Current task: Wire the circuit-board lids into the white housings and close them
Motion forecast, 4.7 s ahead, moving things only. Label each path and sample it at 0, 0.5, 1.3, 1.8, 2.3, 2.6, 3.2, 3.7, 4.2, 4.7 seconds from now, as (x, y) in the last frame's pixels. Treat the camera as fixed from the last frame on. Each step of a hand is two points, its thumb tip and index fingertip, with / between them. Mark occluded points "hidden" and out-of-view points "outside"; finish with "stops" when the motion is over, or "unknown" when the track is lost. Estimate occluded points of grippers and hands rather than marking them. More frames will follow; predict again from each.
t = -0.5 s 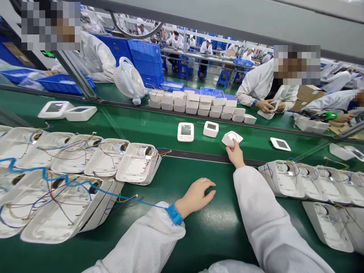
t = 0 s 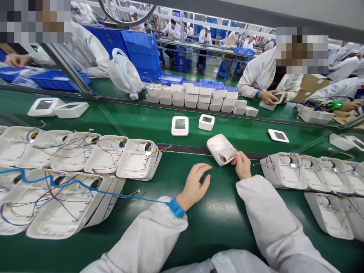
white housing with wires: (221, 149) (223, 185) (224, 185) (226, 189) (231, 192) stops
white display lid with circuit board: (278, 136) (278, 136) (278, 136) (278, 136) (226, 135) (219, 177) (218, 172) (224, 178) (224, 177) (226, 180)
left hand: (208, 176)/(212, 169) (208, 178)/(213, 171) (212, 182)/(217, 180) (215, 188)/(221, 184) (205, 167)/(206, 162) (195, 162)/(222, 169) (207, 175)/(216, 168) (216, 189)/(218, 178) (217, 188)/(220, 182) (216, 189)/(221, 180)
right hand: (236, 153)/(231, 158) (224, 165)/(221, 167) (235, 142)/(238, 140) (245, 135)/(252, 135) (236, 136)/(235, 130) (225, 163)/(225, 153) (225, 174)/(222, 174) (221, 182)/(221, 188) (222, 179)/(223, 184) (223, 182)/(222, 166)

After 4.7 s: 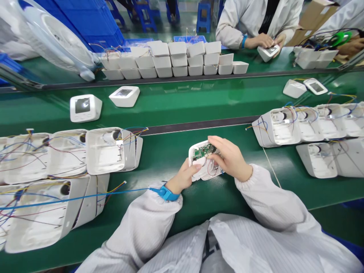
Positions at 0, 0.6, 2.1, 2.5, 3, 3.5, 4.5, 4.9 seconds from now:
left hand: (202, 164)/(209, 154) (200, 162)/(208, 153) (200, 172)/(199, 144) (199, 174)/(198, 144) (201, 173)/(202, 145) (205, 174)/(205, 146) (203, 168)/(205, 146) (205, 171)/(207, 146)
right hand: (208, 156)/(205, 139) (207, 154)/(208, 140) (208, 157)/(208, 158) (205, 157)/(205, 158) (206, 157)/(204, 158) (207, 157)/(206, 161) (207, 168)/(207, 166) (213, 167)/(208, 168)

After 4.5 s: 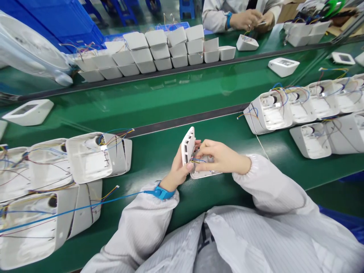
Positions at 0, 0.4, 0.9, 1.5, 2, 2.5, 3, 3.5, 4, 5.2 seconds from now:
white housing with wires: (206, 166) (206, 166) (206, 166) (206, 166) (210, 170) (201, 159) (189, 150) (193, 151) (191, 147) (185, 148)
white display lid with circuit board: (188, 147) (190, 148) (199, 152) (210, 160) (209, 163) (202, 152) (200, 159) (202, 160) (201, 156) (194, 154)
left hand: (192, 164)/(194, 140) (194, 167)/(195, 141) (206, 172)/(194, 138) (211, 182)/(210, 150) (212, 182)/(210, 154) (209, 168)/(202, 143) (196, 157)/(193, 144) (198, 159)/(195, 146) (194, 152)/(195, 144) (197, 158)/(177, 131)
right hand: (197, 163)/(197, 161) (204, 161)/(199, 163) (206, 154)/(205, 155) (215, 132)/(211, 131) (199, 146)/(196, 147) (203, 139)/(205, 125) (207, 147)/(202, 130) (204, 145)/(202, 136) (204, 139)/(201, 131) (198, 152)/(195, 139)

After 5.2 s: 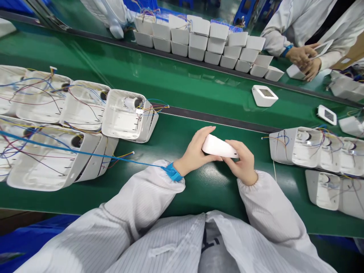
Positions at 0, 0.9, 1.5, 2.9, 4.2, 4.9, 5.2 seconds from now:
white housing with wires: (219, 146) (221, 146) (224, 138) (212, 62) stops
white display lid with circuit board: (219, 155) (226, 155) (226, 146) (214, 49) stops
left hand: (222, 160)/(214, 127) (222, 157)/(212, 133) (216, 150)/(212, 125) (215, 156)/(216, 150) stops
right hand: (223, 154)/(226, 141) (221, 153)/(221, 141) (225, 149)/(228, 135) (205, 129)/(199, 129) stops

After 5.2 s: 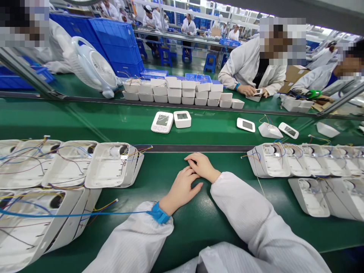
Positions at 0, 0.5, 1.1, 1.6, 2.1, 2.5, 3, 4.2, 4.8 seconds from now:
white display lid with circuit board: (246, 124) (246, 124) (246, 124) (246, 124) (224, 124) (229, 120) (221, 123) (177, 136) (171, 176)
white housing with wires: (270, 130) (270, 130) (270, 130) (270, 130) (270, 130) (270, 130) (270, 130) (270, 130) (221, 131)
left hand: (202, 183)/(203, 178) (202, 183)/(203, 179) (202, 183)/(203, 178) (201, 183)/(202, 179) (201, 182)/(201, 178) (201, 182)/(201, 178) (201, 182)/(201, 178) (182, 160)/(183, 152) (181, 160)/(200, 163)
right hand: (189, 160)/(184, 161) (189, 160)/(184, 161) (189, 160)/(184, 161) (189, 160)/(184, 161) (213, 131)/(214, 129) (227, 129)/(229, 121) (225, 129)/(230, 126) (189, 142)/(192, 130) (210, 133)/(216, 124)

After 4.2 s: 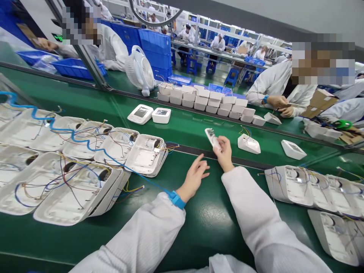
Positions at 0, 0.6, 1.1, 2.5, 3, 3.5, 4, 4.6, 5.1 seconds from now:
white display lid with circuit board: (213, 140) (213, 174) (207, 165) (243, 187) (242, 187) (242, 187) (242, 190) (241, 191) (242, 194)
white housing with wires: (249, 144) (243, 143) (232, 157) (244, 203) stops
left hand: (205, 163)/(205, 156) (205, 163)/(221, 170) (194, 162)/(200, 155) (219, 184)/(226, 179) (223, 192)/(224, 179) (225, 195)/(227, 182) (228, 200)/(229, 184) (225, 202)/(226, 187) (225, 202)/(228, 190)
right hand: (213, 147)/(217, 137) (230, 143)/(237, 136) (245, 162)/(241, 167) (259, 212)/(255, 205) (232, 183)/(230, 173) (232, 184)/(231, 188) (229, 191)/(228, 195) (230, 190)/(233, 183) (229, 194)/(228, 178)

